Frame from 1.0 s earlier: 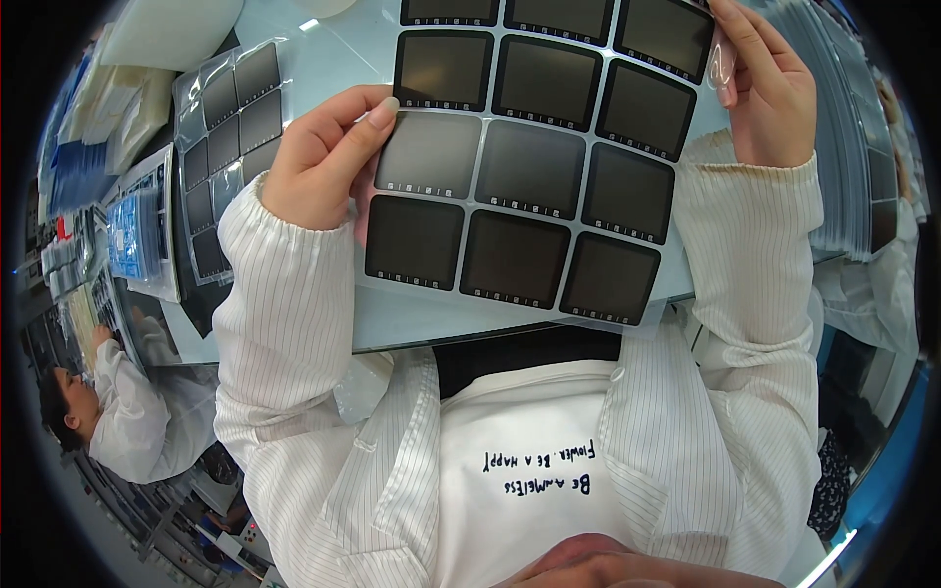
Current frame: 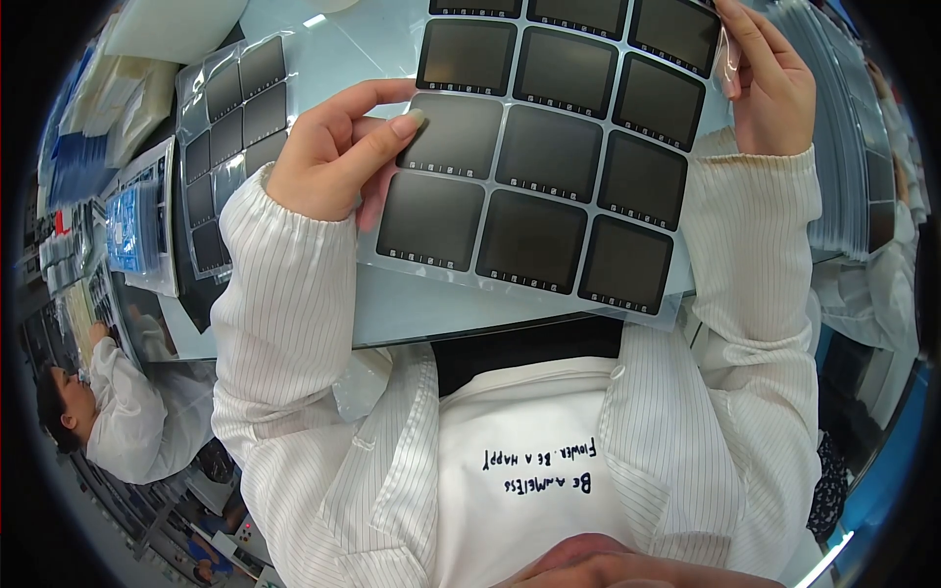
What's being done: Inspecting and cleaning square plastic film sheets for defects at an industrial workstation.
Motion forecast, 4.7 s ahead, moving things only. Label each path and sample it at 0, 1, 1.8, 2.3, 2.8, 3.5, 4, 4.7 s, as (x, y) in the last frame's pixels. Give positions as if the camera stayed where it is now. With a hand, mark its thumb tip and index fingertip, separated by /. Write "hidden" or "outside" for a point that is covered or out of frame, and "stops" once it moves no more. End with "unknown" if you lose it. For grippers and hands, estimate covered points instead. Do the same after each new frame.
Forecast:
clear film sheet with black square panels: (563, 72) (562, 70) (561, 71) (560, 71) (557, 77) (565, 96) (560, 107) (541, 120)
left hand: (411, 116)/(411, 98) (407, 116)/(407, 94) (408, 111)/(407, 98) (409, 110)/(412, 102) (403, 118)/(410, 107) (421, 139)/(416, 163) (420, 141)/(399, 183) (415, 146)/(402, 186)
right hand: (730, 1)/(716, 6) (730, 1)/(716, 8) outside/(715, 9) outside/(711, 7) (721, 0)/(707, 8) (720, 4)/(703, 9) (712, 8)/(696, 12) (700, 12)/(688, 34)

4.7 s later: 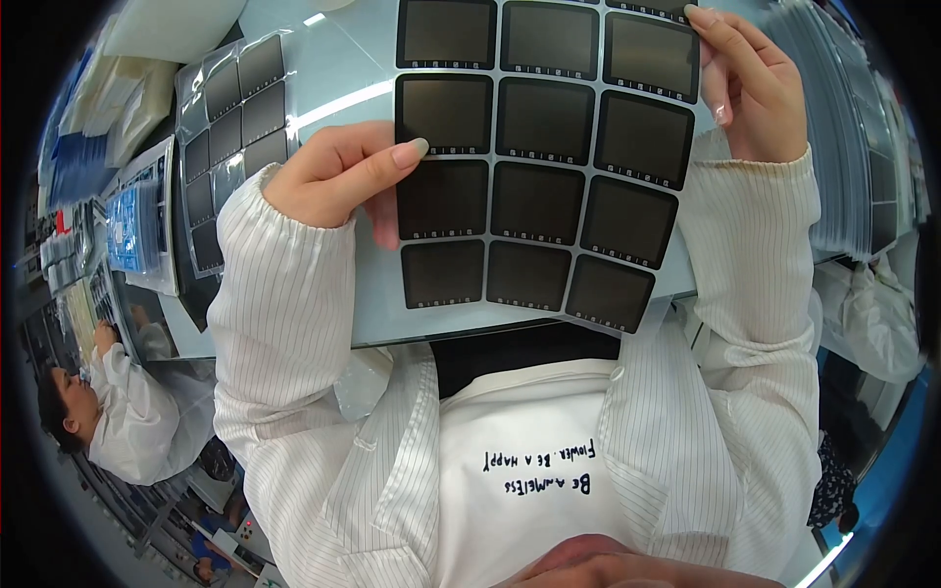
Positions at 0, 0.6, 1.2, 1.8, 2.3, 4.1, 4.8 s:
clear film sheet with black square panels: (545, 121) (549, 131) (547, 137) (544, 157) (541, 164) (533, 149) (522, 132)
left hand: (417, 147)/(404, 187) (412, 156)/(425, 105) (412, 164)/(417, 113) (411, 192)/(428, 134) (421, 213)/(431, 178) (421, 187)/(440, 163) (419, 149)/(422, 119)
right hand: (706, 12)/(694, 33) (711, 17)/(705, 42) (709, 22)/(679, 15) (703, 34)/(680, 38) (697, 37)/(682, 45) (708, 16)/(680, 7) (754, 47)/(774, 36)

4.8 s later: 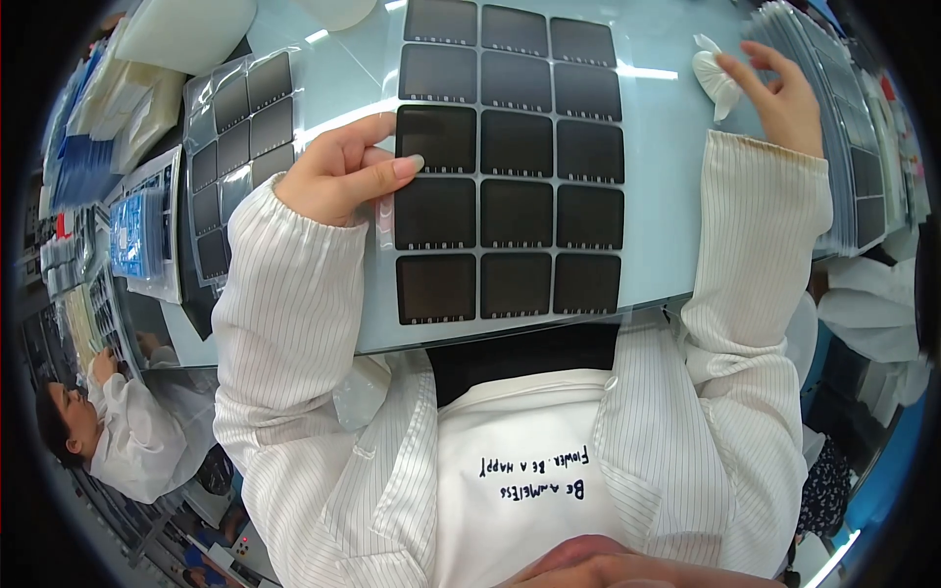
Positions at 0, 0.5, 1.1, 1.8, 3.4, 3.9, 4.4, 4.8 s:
clear film sheet with black square panels: (516, 146) (498, 123) (504, 136) (505, 186) (495, 142) (484, 101) (487, 102) (458, 119)
crumpled white wiping cloth: (715, 76) (672, 35) (519, 94) (669, 6) (711, 38) (698, 47) (582, 163) (555, 215)
left hand: (420, 161)/(422, 134) (400, 148)/(369, 79) (412, 157)/(384, 80) (398, 202)/(397, 98) (386, 150)/(378, 67) (393, 125)/(362, 58) (333, 155)/(357, 43) (328, 160)/(332, 53)
right hand: (735, 56)/(755, 43) (667, 58)/(682, 33) (530, 109)/(544, 83) (656, 17)/(683, 8) (697, 45)/(716, 38) (691, 40)/(696, 41) (603, 122)/(619, 92) (564, 237)/(562, 192)

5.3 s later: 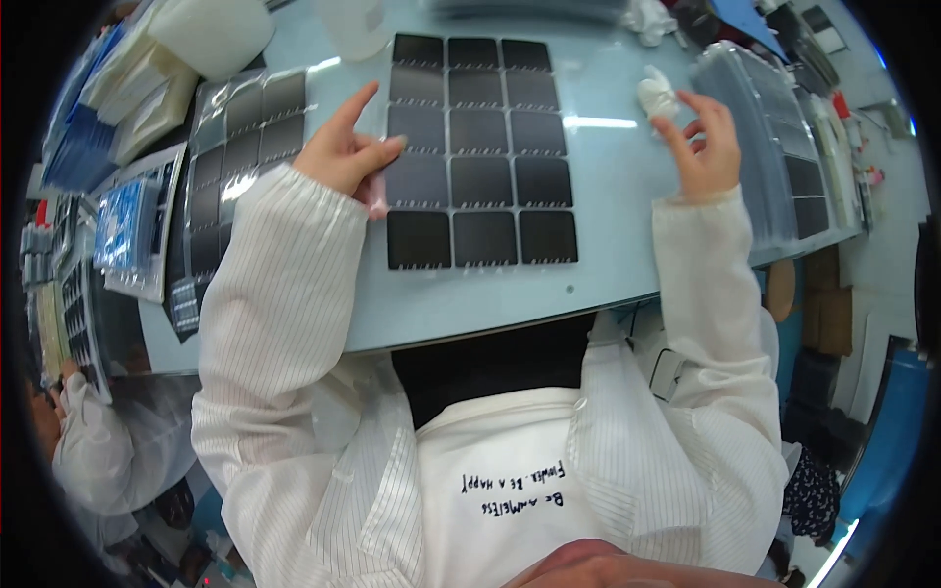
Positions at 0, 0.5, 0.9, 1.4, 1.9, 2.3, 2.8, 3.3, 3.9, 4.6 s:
clear film sheet with black square panels: (478, 132) (474, 139) (489, 138) (532, 154) (567, 147) (813, 132) (788, 140) (787, 133) stops
clear film sheet with black square panels: hidden outside outside hidden hidden hidden hidden hidden outside (508, 210)
left hand: (401, 146)/(373, 99) (395, 155)/(373, 118) (396, 162)/(373, 115) (437, 175)/(409, 125) (429, 159)/(408, 116) (425, 165)/(411, 121) stops
right hand: (661, 119)/(682, 96) (564, 248)/(519, 263) (602, 237)/(562, 250) (630, 260)/(605, 287) (678, 250)/(659, 260) (853, 236)/(848, 252) (837, 214)/(832, 221) (698, 41)/(712, 16) outside (588, 195)/(578, 187)

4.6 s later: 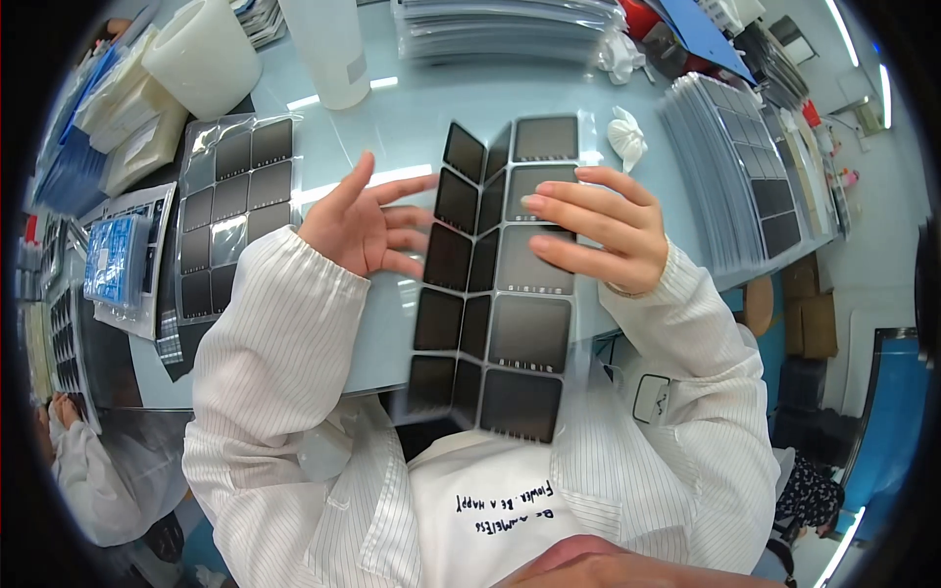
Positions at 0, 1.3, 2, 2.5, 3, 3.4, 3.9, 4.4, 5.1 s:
clear film sheet with black square panels: (487, 262) (486, 249) (484, 252) (485, 248) (491, 246) (502, 243) (507, 241) (524, 216) (518, 221)
left hand: (374, 151)/(441, 191) (355, 170)/(368, 137) (355, 172)/(367, 137) (350, 175)/(366, 140) (349, 174)/(364, 139) (344, 172)/(354, 141) (342, 170)/(349, 139) (330, 177)/(367, 166) (410, 247)/(400, 269)
right hand: (560, 243)/(550, 237) (581, 161)/(577, 188) (580, 163)/(576, 190) (586, 166)/(582, 191) (586, 169)/(580, 192) (589, 167)/(581, 192) (593, 172)/(588, 197) (616, 159)/(606, 157) (626, 154)/(611, 141)

